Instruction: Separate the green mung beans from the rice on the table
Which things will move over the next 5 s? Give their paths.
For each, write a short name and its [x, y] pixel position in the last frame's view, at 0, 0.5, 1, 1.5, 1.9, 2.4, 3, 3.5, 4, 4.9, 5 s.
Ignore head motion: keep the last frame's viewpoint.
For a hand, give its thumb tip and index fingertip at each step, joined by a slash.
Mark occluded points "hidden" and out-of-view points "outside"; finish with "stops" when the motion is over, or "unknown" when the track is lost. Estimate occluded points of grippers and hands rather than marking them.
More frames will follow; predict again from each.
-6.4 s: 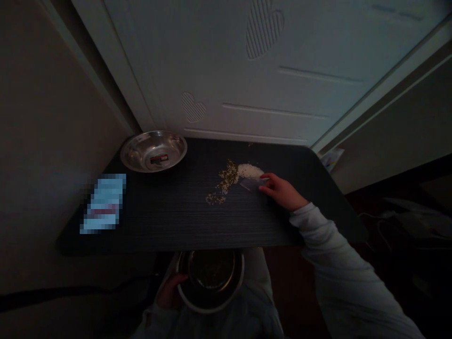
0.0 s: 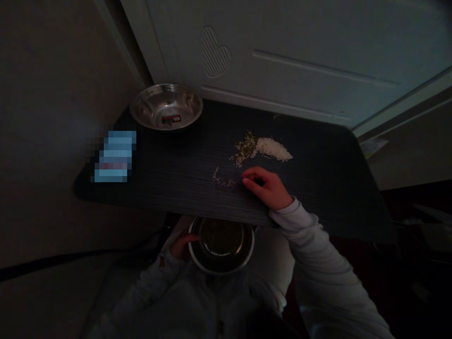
clear plastic scraper: [232, 181] [233, 183] [233, 180] [235, 179] [236, 179] [235, 181] [226, 196] [230, 209] stops
right hand: [243, 181]/[240, 179] [244, 183]/[242, 180] [245, 180]/[242, 177] [246, 179]/[244, 176] [247, 177]/[246, 177] [245, 181]/[243, 180] [235, 197]/[239, 196] [232, 205]/[238, 203] stops

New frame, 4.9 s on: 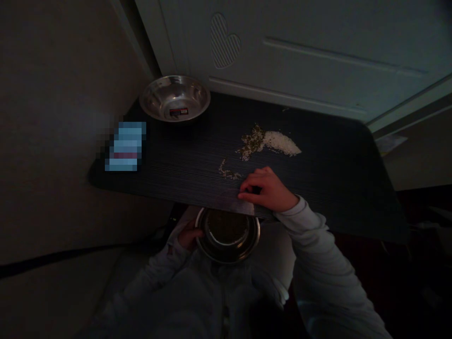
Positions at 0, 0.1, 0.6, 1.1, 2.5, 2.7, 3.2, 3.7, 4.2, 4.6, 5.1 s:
clear plastic scraper: [235, 202] [235, 202] [236, 201] [232, 190] [236, 177] stops
right hand: [237, 198]/[241, 195] [237, 197]/[241, 195] [237, 197]/[241, 195] [241, 187]/[246, 187] [246, 174]/[248, 176] stops

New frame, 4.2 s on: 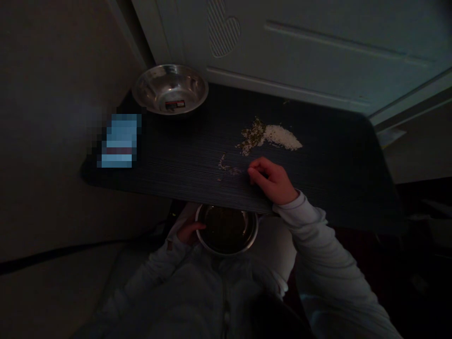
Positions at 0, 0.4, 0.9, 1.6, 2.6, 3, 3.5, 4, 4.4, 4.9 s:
clear plastic scraper: [237, 174] [237, 173] [235, 174] [232, 178] [223, 189] [223, 193] [219, 190] [213, 193] stops
steel bowl with mung beans: [227, 225] [227, 226] [227, 225] [227, 225] [226, 224] [226, 223] [222, 224] [215, 225] stops
left hand: [207, 227]/[210, 213] [207, 226]/[209, 214] [207, 226]/[210, 214] [207, 226]/[211, 211] [207, 226]/[211, 210] [207, 226]/[210, 214] [204, 226]/[207, 212] [196, 229]/[198, 212] stops
right hand: [248, 170]/[250, 174] [247, 170]/[250, 173] [247, 170]/[248, 172] [243, 174]/[245, 176] [229, 187]/[232, 185] [229, 190]/[234, 188] [227, 188]/[233, 186] [219, 190]/[225, 189] stops

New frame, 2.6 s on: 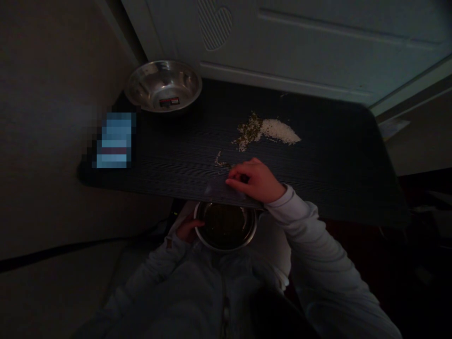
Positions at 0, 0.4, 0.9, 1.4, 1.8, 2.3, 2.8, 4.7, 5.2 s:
clear plastic scraper: [220, 186] [220, 190] [215, 187] [210, 190] [208, 190] [208, 191] [210, 187] [249, 160] [244, 163]
steel bowl with mung beans: [225, 221] [225, 220] [221, 221] [214, 222] [214, 221] [214, 221] [215, 220] [214, 222] hidden
left hand: [206, 223]/[210, 207] [206, 223]/[208, 212] [203, 224]/[205, 210] [195, 227]/[197, 210] [195, 225]/[197, 204] stops
right hand: [226, 183]/[229, 181] [225, 187]/[230, 185] [223, 185]/[229, 183] [216, 187]/[221, 186] [214, 186]/[219, 185] [215, 187]/[220, 187] [215, 185]/[220, 185] [260, 156]/[260, 158] [255, 159]/[255, 161]

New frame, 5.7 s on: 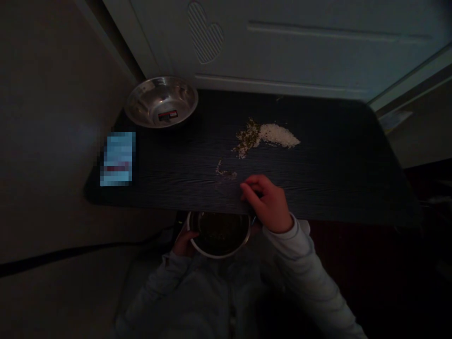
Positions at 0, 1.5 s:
clear plastic scraper: [232, 189] [249, 189]
right hand: [241, 187]/[242, 186] [260, 185]/[262, 187]

